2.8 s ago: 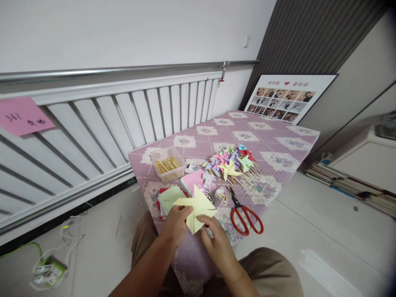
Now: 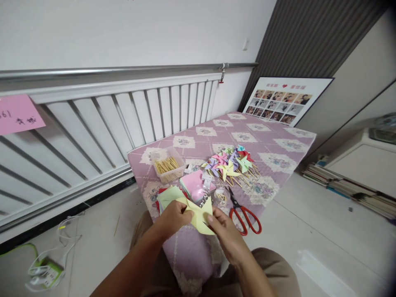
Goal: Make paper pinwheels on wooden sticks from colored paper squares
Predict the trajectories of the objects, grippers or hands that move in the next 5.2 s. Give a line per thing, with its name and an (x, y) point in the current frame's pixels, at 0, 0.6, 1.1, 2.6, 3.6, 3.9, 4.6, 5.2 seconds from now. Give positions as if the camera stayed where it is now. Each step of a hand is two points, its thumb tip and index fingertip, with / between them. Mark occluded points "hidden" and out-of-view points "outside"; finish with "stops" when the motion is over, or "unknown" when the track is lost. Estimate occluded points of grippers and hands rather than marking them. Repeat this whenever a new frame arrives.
pale yellow paper pinwheel: (199, 215) (196, 213) (202, 204) (193, 202) (197, 204) (198, 204) (184, 203) (189, 231)
left hand: (191, 214)/(187, 219) (187, 214)/(183, 214) (195, 226)/(191, 228) (193, 198)/(193, 198) (199, 204)/(199, 203) (200, 205)/(200, 205) (184, 204)/(184, 204) (188, 232)/(188, 233)
right hand: (207, 212)/(203, 209) (192, 214)/(194, 214) (200, 205)/(200, 206) (204, 221)/(198, 210) (202, 209)/(202, 218) (202, 210)/(203, 220) (211, 215)/(212, 209) (204, 230)/(202, 232)

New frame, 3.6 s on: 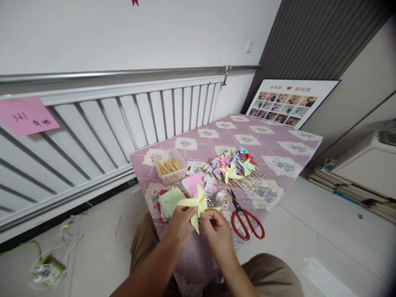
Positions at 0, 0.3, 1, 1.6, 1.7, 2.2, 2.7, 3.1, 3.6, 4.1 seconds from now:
pale yellow paper pinwheel: (198, 206) (199, 207) (184, 205) (190, 234) (190, 234) (191, 236) (197, 233) stops
left hand: (200, 207)/(199, 206) (201, 208)/(200, 208) (185, 206)/(185, 207) (189, 235)/(189, 236) (188, 236)/(188, 238) (187, 237)/(187, 241) (194, 234)/(195, 236) (193, 233)/(196, 231) stops
right hand: (203, 212)/(203, 221) (202, 213)/(203, 223) (212, 218)/(213, 212) (205, 233)/(203, 235) (206, 233)/(204, 235) (208, 235)/(206, 237) (211, 232)/(208, 233) (209, 197)/(209, 201) (200, 198)/(202, 194) (199, 197)/(201, 194)

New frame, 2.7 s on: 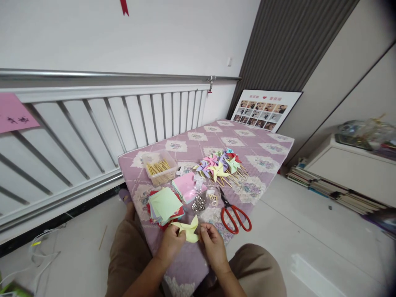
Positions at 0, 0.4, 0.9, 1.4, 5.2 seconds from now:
right hand: (202, 226)/(199, 228) (199, 193)/(199, 196) (191, 196)/(192, 192) (190, 195)/(192, 192) unknown

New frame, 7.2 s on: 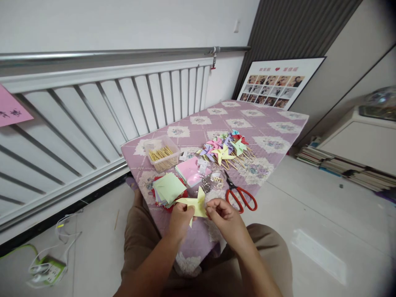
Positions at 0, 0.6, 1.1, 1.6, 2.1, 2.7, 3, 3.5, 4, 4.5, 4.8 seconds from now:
pale yellow paper pinwheel: (196, 205) (187, 209) (188, 210) (189, 210) (188, 210) (188, 209) (190, 208) (192, 209) (193, 209) (194, 209) (196, 211)
left hand: (195, 207)/(197, 206) (186, 209)/(187, 210) (186, 210)/(187, 209) (186, 211)/(187, 213) (185, 211)/(187, 214) (186, 211)/(187, 212) (189, 210)/(191, 207) (191, 211)/(194, 209) (192, 211)/(195, 208) (191, 214)/(196, 212) (189, 215)/(193, 213)
right hand: (205, 207)/(207, 207) (211, 205)/(208, 208) (210, 205)/(207, 206) (208, 203)/(206, 206) (205, 204)/(202, 207) (206, 204)/(204, 207) (194, 213)/(192, 218) (194, 214)/(193, 219) (194, 214)/(193, 219) (195, 213)/(200, 214) (196, 214)/(203, 197)

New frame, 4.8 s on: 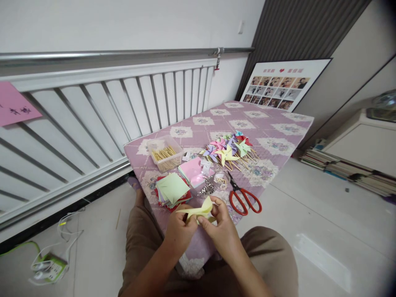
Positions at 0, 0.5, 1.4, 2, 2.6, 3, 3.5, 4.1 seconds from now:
pale yellow paper pinwheel: (200, 212) (203, 218) (203, 218) (206, 220) (205, 218) stops
left hand: (194, 216)/(197, 214) (193, 220)/(197, 219) (192, 221)/(198, 220) (194, 222)/(200, 220) (199, 219)/(199, 225) (200, 218)/(200, 225) (201, 221)/(201, 226) (199, 218)/(199, 221)
right hand: (200, 215)/(207, 198) (200, 219)/(197, 215) (201, 219)/(199, 219) (203, 220)/(200, 219) (204, 217)/(198, 213) (202, 217)/(197, 214) (202, 217)/(197, 216) (202, 215)/(198, 219)

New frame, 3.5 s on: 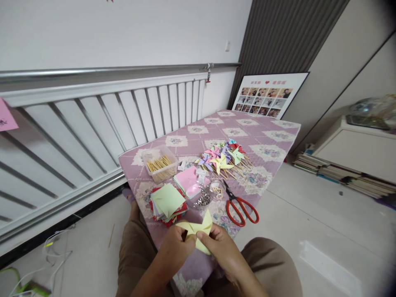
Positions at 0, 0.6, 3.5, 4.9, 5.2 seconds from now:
pale yellow paper pinwheel: (199, 231) (199, 229) hidden (181, 223) (177, 225)
wooden stick: hidden hidden (179, 186) (197, 221) (194, 225)
right hand: (196, 231)/(192, 230) (196, 229)/(193, 234) (184, 187)/(188, 196) (202, 229)/(196, 234) (199, 232)/(193, 238)

